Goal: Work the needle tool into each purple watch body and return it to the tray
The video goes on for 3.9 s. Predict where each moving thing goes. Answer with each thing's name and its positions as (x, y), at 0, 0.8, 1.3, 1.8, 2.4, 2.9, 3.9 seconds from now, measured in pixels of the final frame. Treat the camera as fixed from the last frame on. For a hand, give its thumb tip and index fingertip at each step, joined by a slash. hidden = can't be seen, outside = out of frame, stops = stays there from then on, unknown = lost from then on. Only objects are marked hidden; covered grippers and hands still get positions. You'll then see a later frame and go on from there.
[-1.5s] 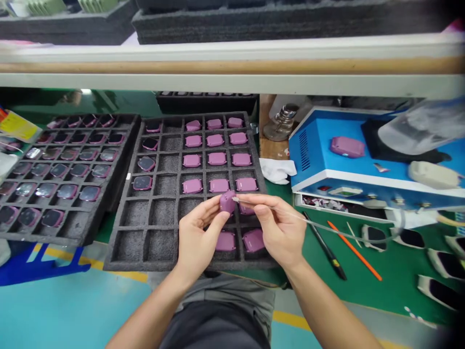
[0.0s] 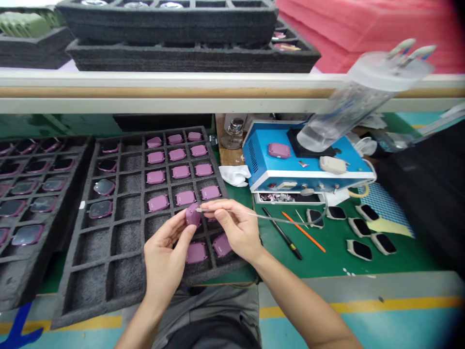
needle tool with clear tube: (229, 213) (231, 211) (230, 210) (230, 212) (237, 218) (237, 216) (230, 221)
purple watch body: (193, 215) (193, 215) (193, 215) (193, 215) (156, 219) (155, 229) (155, 229)
purple watch body: (100, 209) (100, 209) (100, 209) (100, 209) (100, 209) (110, 213) (195, 219)
left hand: (197, 224)/(189, 211) (196, 224)/(187, 210) (196, 224)/(187, 210) (196, 224)/(187, 211) (151, 226)/(160, 208) (103, 221)/(116, 208) (197, 228)/(192, 212)
right hand: (215, 212)/(206, 210) (214, 209)/(204, 207) (213, 209)/(205, 207) (213, 209)/(204, 208) (224, 211)/(215, 211) (222, 213)/(216, 213) (216, 222)/(208, 220)

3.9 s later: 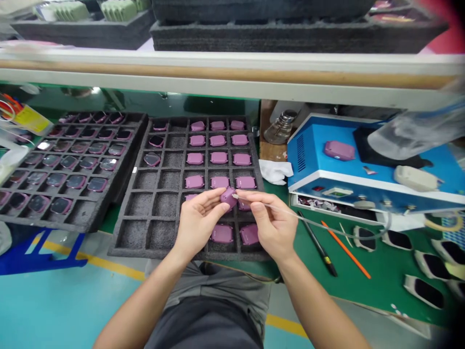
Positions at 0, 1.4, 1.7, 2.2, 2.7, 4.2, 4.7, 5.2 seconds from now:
purple watch body: (229, 198) (230, 198) (228, 196) (227, 196) (226, 195) (223, 196) (164, 239) (163, 234)
left hand: (233, 205)/(229, 190) (233, 205)/(228, 189) (235, 203)/(226, 186) (235, 202)/(224, 185) (235, 202)/(224, 185) (235, 203)/(229, 188) (156, 244)/(175, 234) (143, 183)/(155, 176)

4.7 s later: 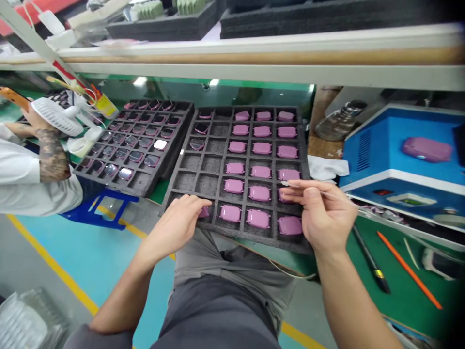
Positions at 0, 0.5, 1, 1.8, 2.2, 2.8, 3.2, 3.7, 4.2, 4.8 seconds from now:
purple watch body: (197, 144) (197, 145) (269, 184) (273, 184) (273, 183) (272, 184) (273, 185) (274, 189) (268, 183) (266, 180)
left hand: (199, 211)/(214, 206) (189, 160)/(199, 155) (268, 189)/(266, 176) (281, 190)/(280, 176) (281, 190)/(281, 176) (280, 190)/(279, 176) (279, 190)/(278, 176) (278, 195)/(278, 180) (276, 190)/(275, 176) (279, 186)/(273, 173)

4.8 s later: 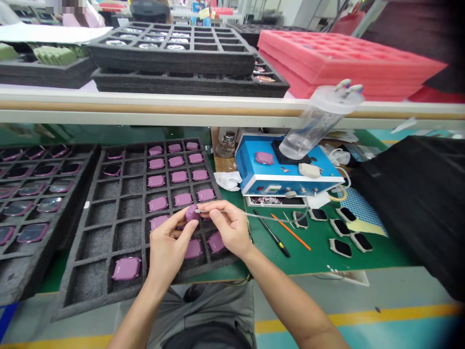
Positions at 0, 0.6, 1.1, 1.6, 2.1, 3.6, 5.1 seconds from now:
purple watch body: (193, 213) (192, 216) (192, 213) (187, 216) (130, 236) stops
purple watch body: (112, 172) (112, 172) (112, 172) (112, 172) (112, 172) (196, 215) (194, 211)
left hand: (197, 220)/(193, 208) (197, 223)/(195, 209) (197, 220)/(192, 207) (184, 223)/(180, 210) (122, 227)/(133, 215) (197, 221)/(196, 210) (200, 219)/(194, 209)

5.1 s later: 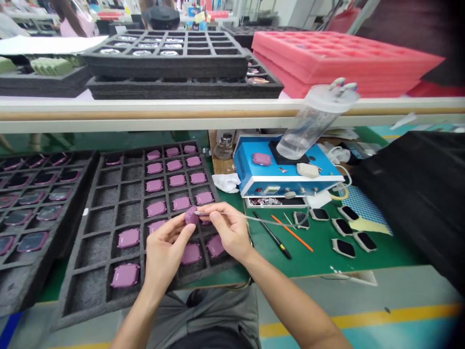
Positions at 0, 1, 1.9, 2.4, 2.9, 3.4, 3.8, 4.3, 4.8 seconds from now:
purple watch body: (192, 215) (192, 216) (192, 217) (192, 216) (142, 213) (131, 215) stops
purple watch body: (113, 161) (113, 161) (113, 161) (113, 161) (113, 161) (110, 170) (169, 218) (192, 220) (192, 221)
left hand: (197, 224)/(192, 213) (197, 224)/(192, 213) (197, 225)/(193, 214) (196, 225)/(192, 213) (132, 217)/(141, 207) (121, 165)/(118, 161) (162, 214)/(168, 204) (194, 224)/(193, 212) (194, 225)/(194, 212)
right hand: (211, 213)/(203, 213) (210, 213)/(203, 213) (210, 214)/(204, 214) (210, 213)/(203, 213) (211, 220)/(204, 220) (213, 221)/(207, 221) (214, 220)/(208, 222) (212, 219)/(205, 219) (211, 219)/(205, 218)

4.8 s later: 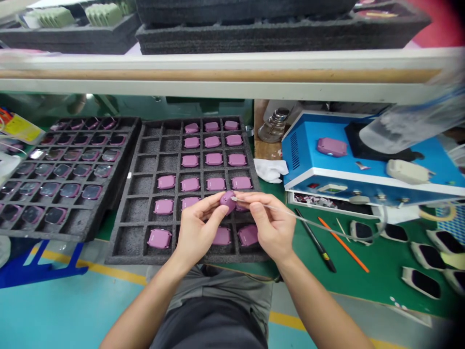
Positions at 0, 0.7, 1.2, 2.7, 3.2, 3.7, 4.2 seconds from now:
needle tool with clear tube: (267, 207) (270, 203) (270, 203) (268, 203) (270, 206) (261, 215) (261, 216)
purple watch body: (228, 202) (231, 197) (230, 197) (228, 199) (225, 202) (171, 168) (168, 165)
left hand: (231, 206)/(231, 192) (234, 203)/(227, 189) (231, 203)/(226, 189) (232, 205)/(229, 191) (224, 207)/(225, 195) (169, 167)/(177, 160) (89, 211)/(100, 202)
right hand: (251, 204)/(243, 201) (253, 198)/(241, 196) (251, 199)/(241, 196) (251, 199)/(242, 198) (253, 202)/(243, 202) (251, 209)/(244, 209) (248, 212)/(241, 211)

